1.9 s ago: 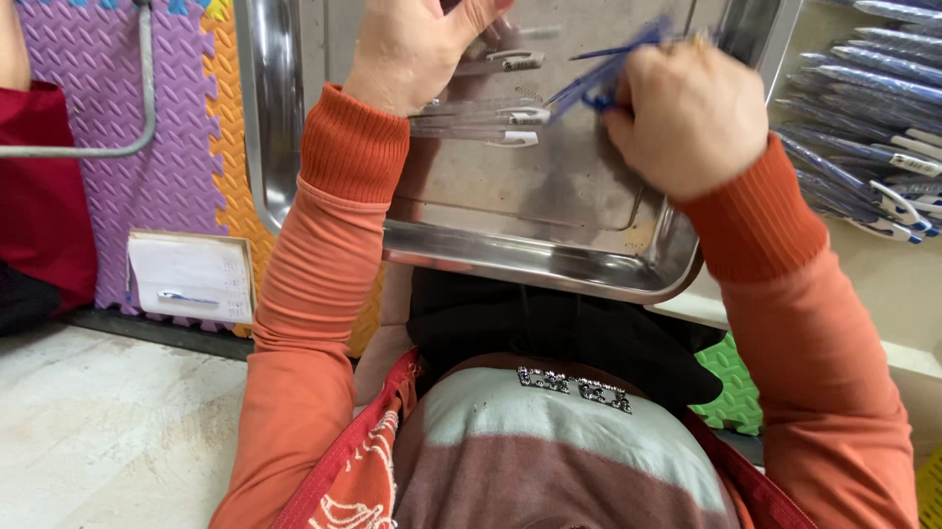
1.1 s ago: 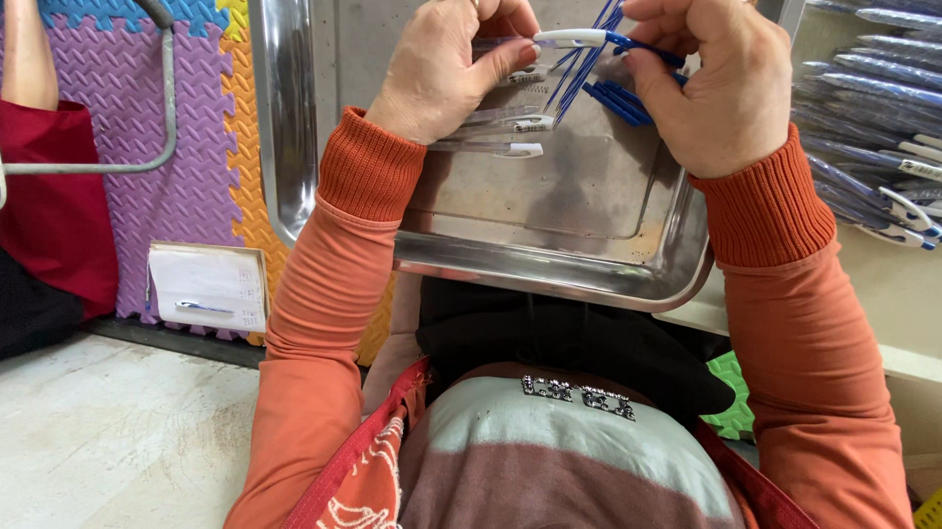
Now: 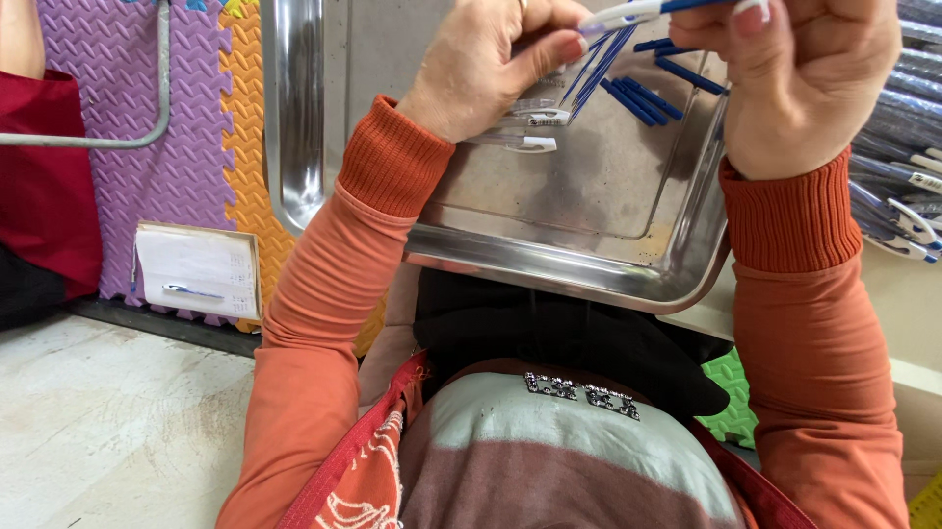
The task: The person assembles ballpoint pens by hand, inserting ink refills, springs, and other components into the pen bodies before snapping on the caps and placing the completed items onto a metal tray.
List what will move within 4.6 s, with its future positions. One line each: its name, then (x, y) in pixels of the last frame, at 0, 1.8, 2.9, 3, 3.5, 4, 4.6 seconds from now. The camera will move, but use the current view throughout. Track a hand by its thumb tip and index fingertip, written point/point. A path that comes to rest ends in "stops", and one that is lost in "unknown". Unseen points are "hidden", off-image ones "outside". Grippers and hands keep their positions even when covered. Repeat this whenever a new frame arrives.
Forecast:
blue ink refill: hidden hidden (613, 25) (633, 2) (602, 14) (587, 24) (592, 24)
left hand: (587, 46)/(599, 37) outside/(534, 16) (542, 10)/(545, 11) (551, 23)/(548, 17) (579, 49)/(567, 28) (537, 47)/(530, 44) (519, 63)/(518, 48)

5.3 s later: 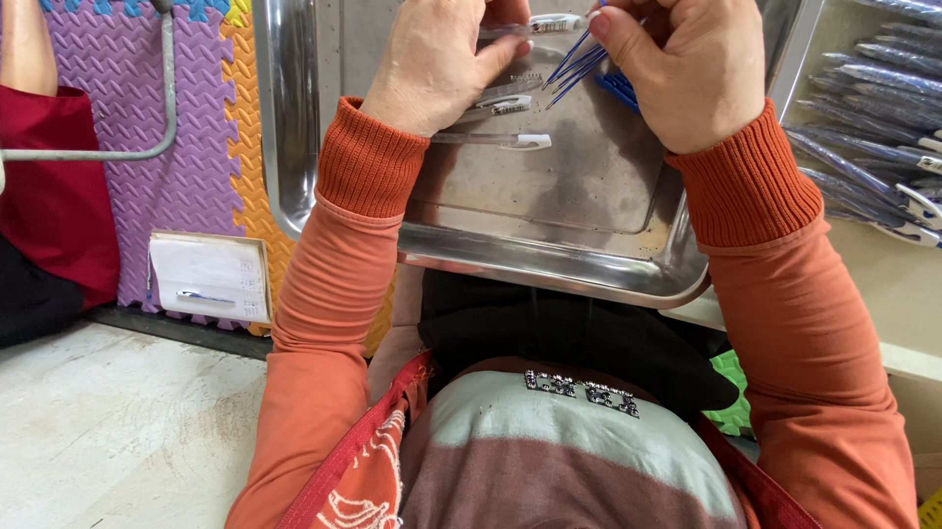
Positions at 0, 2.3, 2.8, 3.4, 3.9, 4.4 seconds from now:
clear pen barrel with white clip: (527, 26) hidden (508, 7) (553, 22) (570, 18) (583, 18)
blue pen plunger: hidden hidden hidden (642, 29) (645, 1) (642, 1)
blue pen plunger: hidden (602, 96) (586, 177) stops
left hand: (526, 41)/(521, 25) outside (542, 11)/(512, 37) (547, 26)/(576, 12) (564, 30)/(587, 2) (572, 40)/outside
right hand: (600, 18)/(608, 25) (624, 107)/(645, 92) (639, 80)/(650, 78) (645, 28)/(647, 36) (672, 4)/(671, 10) outside

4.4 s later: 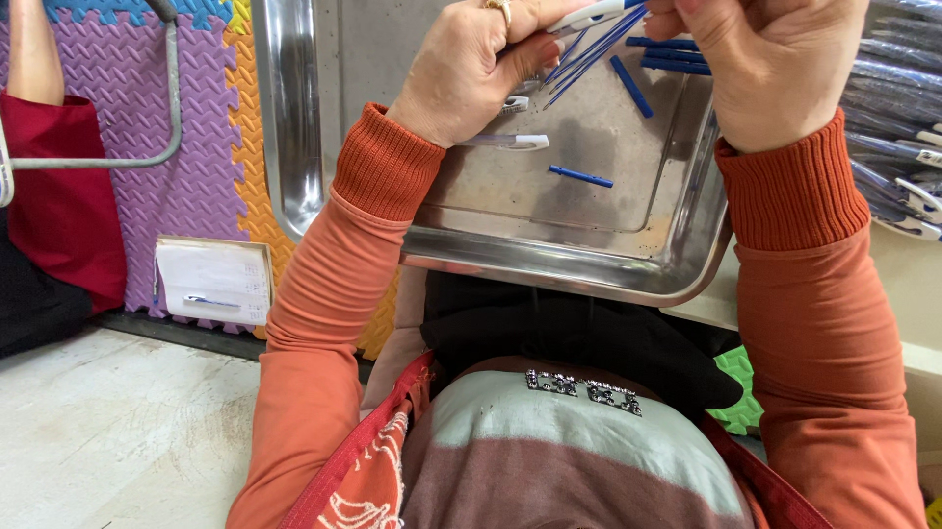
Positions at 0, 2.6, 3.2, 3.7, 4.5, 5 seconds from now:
clear pen barrel with white clip: (512, 104) (502, 108) (499, 19) (452, 67) (551, 38) (566, 61)
small metal spring: hidden hidden hidden (496, 47) (591, 25) (593, 32)
left hand: (564, 43)/(588, 3) (507, 125)/(496, 89) (491, 4)/(465, 14) outside/(413, 2) (548, 43)/(585, 27) (556, 61)/(595, 42)
right hand: outside outside/(926, 40) (534, 57)/(548, 39) (531, 28)/(545, 40) (620, 37)/(608, 36) (602, 48)/(606, 39)

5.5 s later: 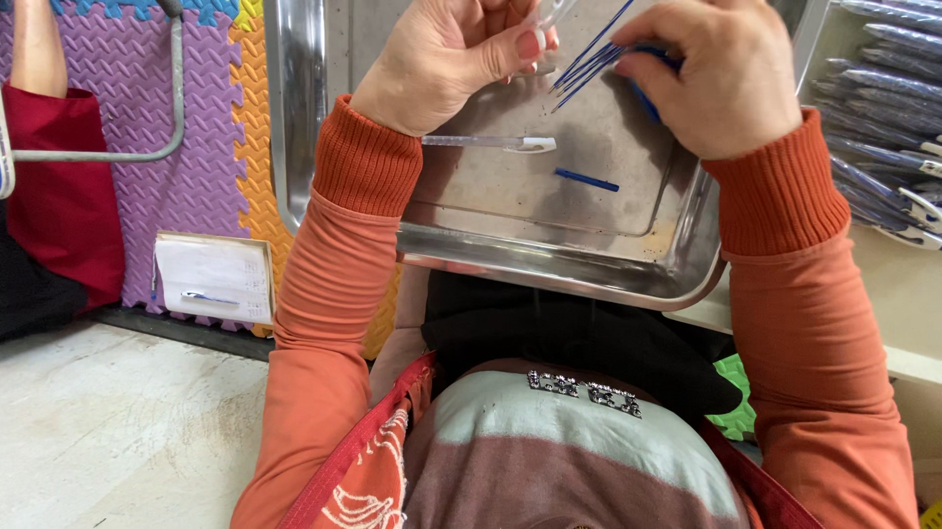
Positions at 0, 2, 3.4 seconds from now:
clear pen barrel with white clip: (545, 18) (555, 6) (574, 36)
blue pen plunger: (645, 100) (645, 100) (662, 26)
left hand: (541, 37)/(525, 44) (531, 20)/(554, 10) (559, 45)/(596, 22)
right hand: (626, 54)/(623, 41) (708, 41)/(709, 59) (680, 28)/(673, 17)

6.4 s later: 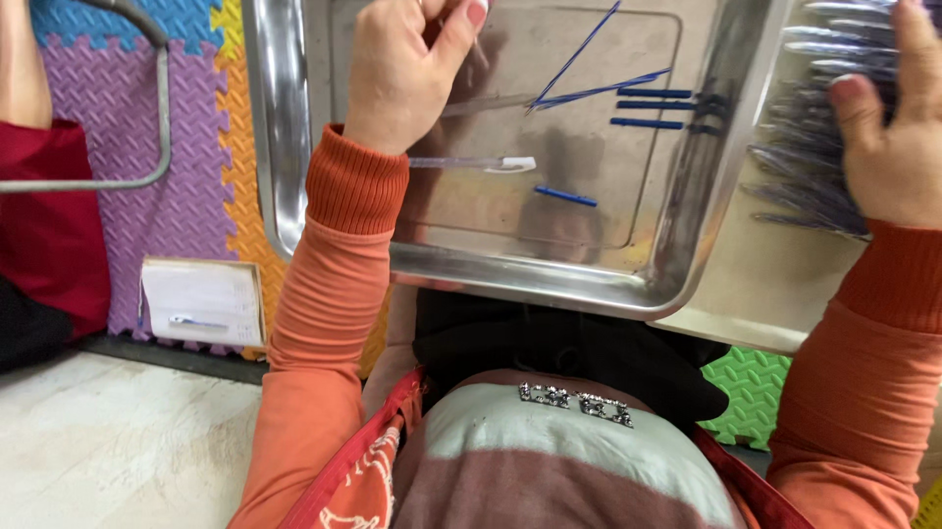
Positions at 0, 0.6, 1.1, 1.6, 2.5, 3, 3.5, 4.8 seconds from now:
clear pen barrel with white clip: (486, 104) (486, 104) (486, 104) (486, 104) (486, 104) (487, 106) (537, 20) (561, 18)
small metal spring: hidden hidden (539, 55) (546, 59) (559, 54) (588, 67) (590, 82) (625, 51)
left hand: outside/(464, 39) (473, 33)/(464, 33) (528, 56)/(519, 53) (538, 54)/(529, 57) (518, 36)/(495, 55) (511, 52)/(504, 49) outside outside
right hand: (849, 70)/(906, 0) (590, 81)/(576, 75) (561, 57)/(564, 55) (566, 65)/(565, 59) (571, 56)/(575, 55) (615, 75)/(621, 74) (616, 90)/(619, 91) (637, 55)/(649, 58)

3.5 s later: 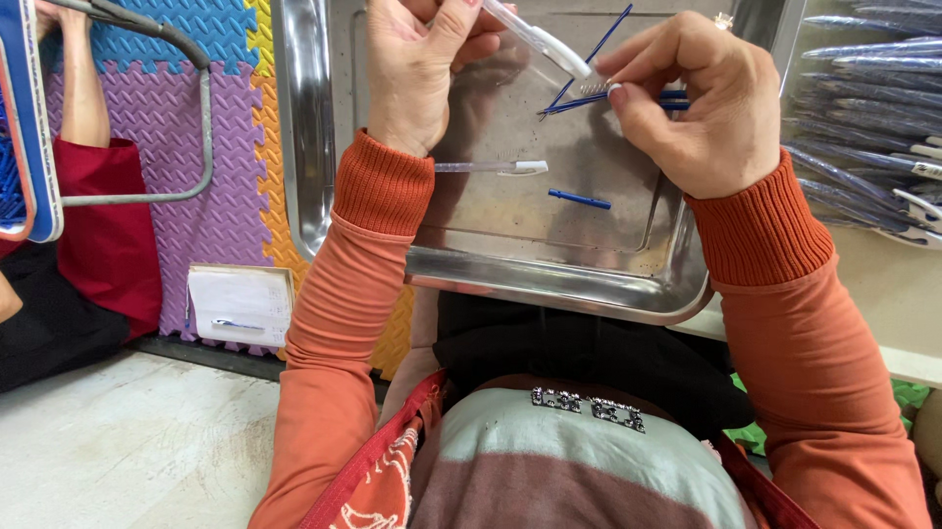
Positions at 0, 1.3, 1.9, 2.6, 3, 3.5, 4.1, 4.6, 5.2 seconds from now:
clear pen barrel with white clip: (527, 35) (552, 31) (600, 43) (525, 39) (521, 45) (547, 63) (543, 59) (539, 55) (569, 58)
blue pen plunger: (578, 198) (578, 198) (578, 198) (578, 198) (578, 198) (578, 198) (569, 194) (599, 137) (652, 37)
blue ink refill: (586, 100) (586, 100) (586, 100) (581, 80) (691, 54) (601, 37) hidden hidden hidden
small metal spring: (595, 88) (628, 56) hidden hidden hidden hidden hidden hidden hidden
left hand: outside outside (545, 76)/(553, 22) (520, 58)/(535, 35) (514, 60)/(527, 33) (520, 74)/(548, 48) (481, 27)/(455, 64) (533, 61)/(552, 39) (531, 70)/(562, 47)
right hand: (621, 95)/(624, 96) (640, 59)/(652, 62) (670, 27)/(665, 15) (614, 77)/(626, 81) (672, 30)/(679, 50) (675, 34)/(625, 39) (574, 208)/(588, 182) outside/(729, 62) (685, 17)/(708, 65)

